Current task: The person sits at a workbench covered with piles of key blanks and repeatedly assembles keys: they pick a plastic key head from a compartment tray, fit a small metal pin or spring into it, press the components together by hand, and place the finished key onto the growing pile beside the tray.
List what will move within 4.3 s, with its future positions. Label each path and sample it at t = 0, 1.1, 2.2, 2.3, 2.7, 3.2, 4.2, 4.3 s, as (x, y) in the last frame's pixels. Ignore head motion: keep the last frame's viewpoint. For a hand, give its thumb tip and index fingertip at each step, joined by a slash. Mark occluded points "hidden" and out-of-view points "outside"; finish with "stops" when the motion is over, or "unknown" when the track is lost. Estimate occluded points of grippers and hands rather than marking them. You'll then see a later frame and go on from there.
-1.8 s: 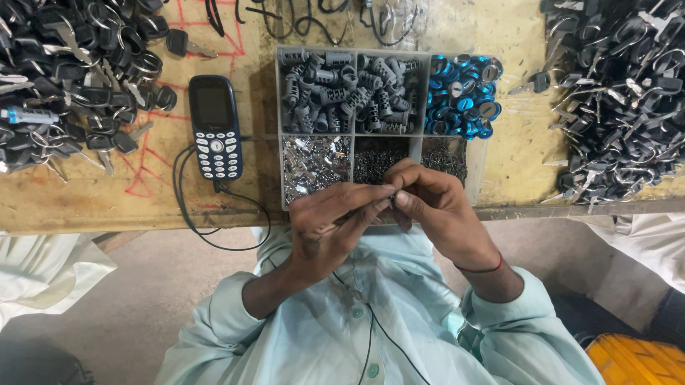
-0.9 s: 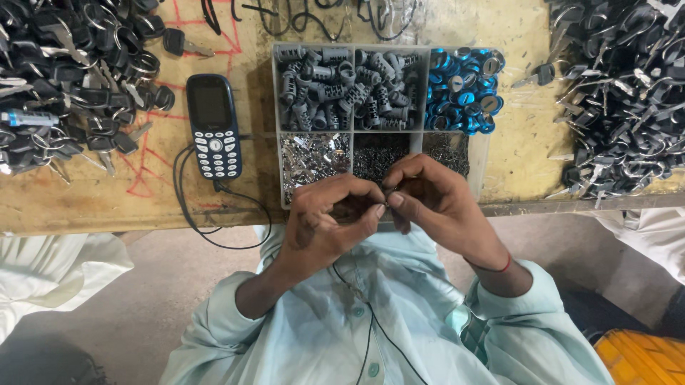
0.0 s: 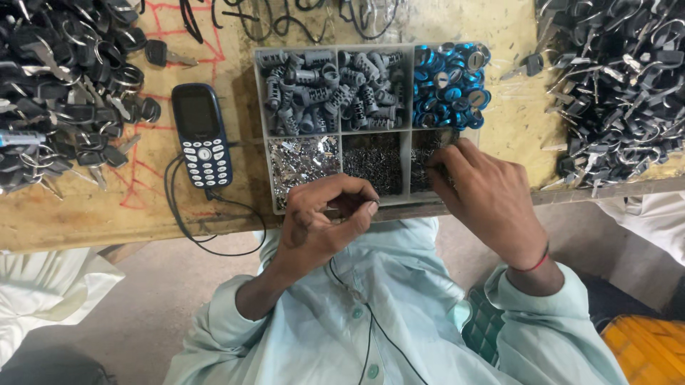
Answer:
gray plastic lock cylinder: hidden hidden hidden hidden hidden (413, 136) (384, 213) (385, 213)
small metal shutter piece: (377, 203) (387, 213) (378, 229) (378, 225) (378, 220) stops
left hand: (371, 205)/(371, 197) (379, 214)/(386, 205) (372, 233)/(375, 222) (370, 231)/(377, 222) (370, 224)/(376, 218) (371, 220)/(377, 213) (375, 226)/(368, 222) (374, 227)/(365, 223)
right hand: (430, 179)/(435, 167) (397, 221)/(401, 212) (387, 234)/(384, 221) (392, 217)/(387, 196) (391, 111)/(396, 100) (413, 134)/(420, 125) (412, 213)/(379, 204) (417, 215)/(381, 205)

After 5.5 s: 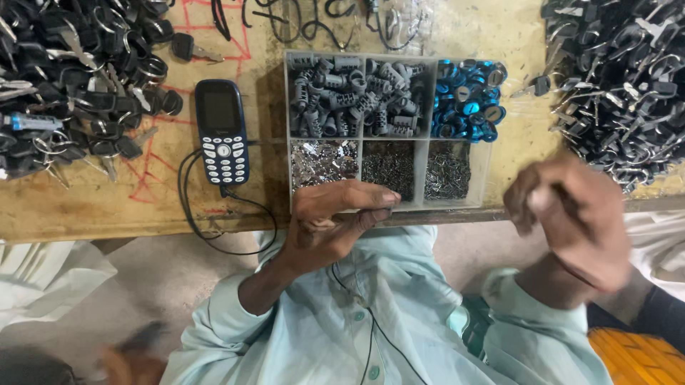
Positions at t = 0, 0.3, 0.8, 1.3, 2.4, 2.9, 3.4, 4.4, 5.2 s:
gray plastic lock cylinder: (383, 207) (393, 208) (392, 208) (390, 211) (399, 223) (391, 209) (427, 187) (504, 141) (504, 141)
blue metal lock cap: hidden hidden hidden (485, 100) (402, 231) (396, 214) (432, 193) (509, 150) (509, 150)
black-headed keys on a ring: hidden hidden hidden hidden hidden (604, 102) (418, 222) (520, 164) (520, 164)
left hand: (385, 213)/(388, 201) (395, 214)/(398, 199) (391, 216)/(392, 201) (388, 217)/(391, 204) (402, 235)/(412, 217) (395, 214)/(400, 198) (388, 230)/(404, 211) (331, 196)/(325, 195) (366, 211)/(374, 199)
right hand: (534, 190)/(523, 195) (511, 173)/(512, 157) (448, 106)/(455, 101) (474, 102)/(481, 99) (411, 233)/(412, 204) (577, 113)/(581, 115) (424, 223)/(419, 205) (388, 185)/(394, 175) (404, 202)/(398, 203)

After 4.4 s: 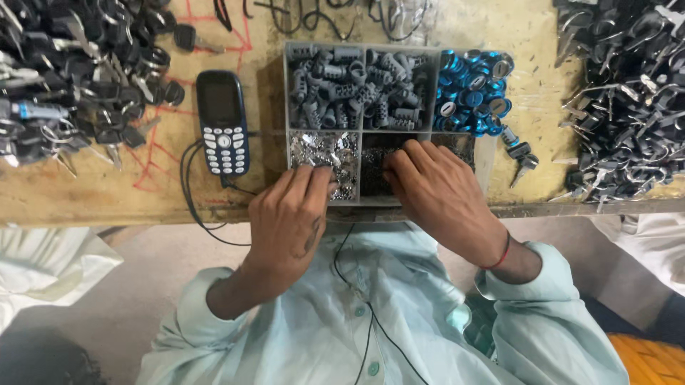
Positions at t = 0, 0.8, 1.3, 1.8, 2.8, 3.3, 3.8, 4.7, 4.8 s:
small metal shutter piece: hidden (378, 198) (400, 202) (400, 209) (410, 208) (409, 215) (410, 217) stops
left hand: (330, 188)/(323, 187) (364, 203)/(371, 191) (387, 209)/(394, 196) (387, 215)/(395, 199) (404, 214)/(402, 204) (399, 220)/(403, 210) (399, 219)/(403, 210) (399, 225)/(399, 218) (399, 224)/(397, 214)
right hand: (388, 178)/(395, 168) (402, 195)/(397, 196) (410, 203)/(401, 203) (409, 207)/(414, 200) (439, 194)/(442, 183) (416, 226)/(421, 213) (414, 224)/(419, 213) (416, 232)/(424, 205) (413, 229)/(418, 217)

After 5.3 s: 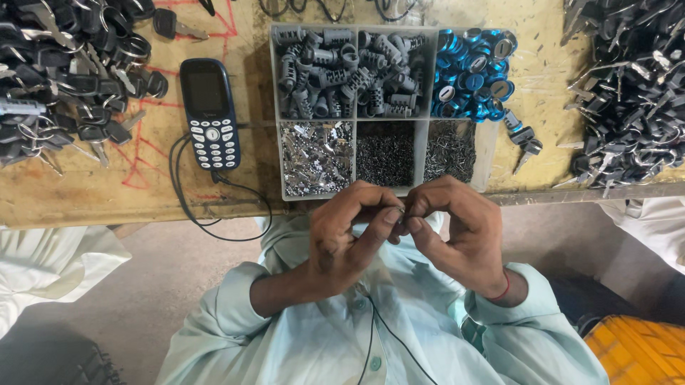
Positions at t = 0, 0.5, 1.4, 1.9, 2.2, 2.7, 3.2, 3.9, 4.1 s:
small metal shutter piece: (404, 211) (404, 210) (411, 188) (411, 179) (416, 174) (418, 168) (411, 174) (394, 177) (394, 178)
left hand: (394, 214)/(395, 206) (393, 213)/(395, 203) (285, 188)/(300, 151) (295, 193)/(318, 162) (289, 188)/(316, 146) (297, 178)/(299, 143) (321, 177)/(332, 140) (288, 190)/(311, 155) (284, 174)/(299, 142)
right hand: (411, 220)/(416, 212) (406, 214)/(416, 203) (426, 194)/(425, 187) (420, 184)/(419, 173) (425, 183)/(425, 171) (427, 175)/(427, 162) (419, 182)/(419, 167) (401, 182)/(401, 168) (399, 184)/(399, 170)

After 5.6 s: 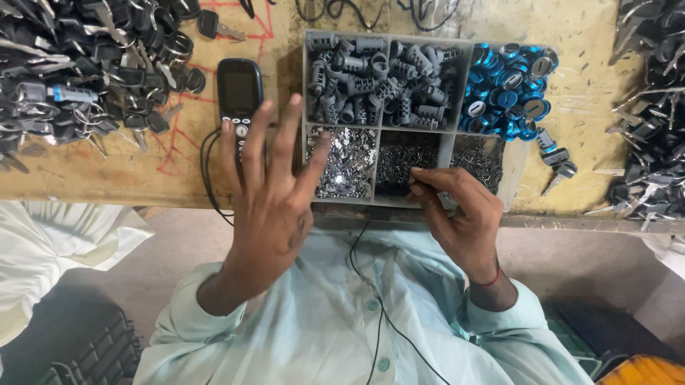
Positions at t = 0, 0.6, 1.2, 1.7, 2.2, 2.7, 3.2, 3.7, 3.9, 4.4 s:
left hand: (297, 188)/(328, 140) (322, 183)/(352, 147) (322, 197)/(356, 162) (317, 180)/(351, 143) (307, 178)/(337, 141) (296, 180)/(323, 140) (308, 182)/(344, 144) (316, 183)/(356, 144) (326, 180)/(355, 154) (332, 187)/(359, 156)

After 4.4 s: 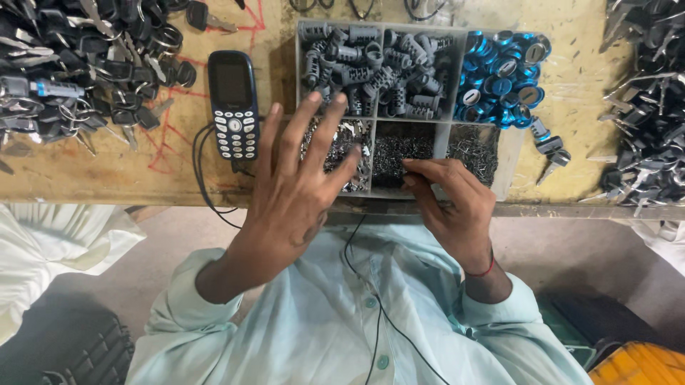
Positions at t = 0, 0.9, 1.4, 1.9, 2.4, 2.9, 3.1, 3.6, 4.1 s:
gray plastic lock cylinder: hidden hidden hidden (432, 171) (423, 192) (426, 200) (425, 202) (419, 209) (412, 218)
small metal shutter piece: (405, 171) (402, 209) (406, 198) (401, 197) (416, 195) (417, 199) (417, 202) hidden hidden
left hand: (327, 179)/(354, 147) (393, 226)/(397, 198) (394, 200)/(402, 195) (389, 197)/(394, 189) (406, 205)/(406, 200) (409, 208)/(405, 205) (408, 212)/(401, 209) (421, 214)/(418, 185) (398, 219)/(400, 204)
right hand: (413, 177)/(412, 162) (408, 215)/(413, 202) (441, 189)/(440, 165) (436, 166)/(438, 148) (432, 195)/(428, 172) (439, 194)/(430, 184) (438, 197)/(426, 186) (421, 196)/(427, 178) (480, 106)/(489, 104)

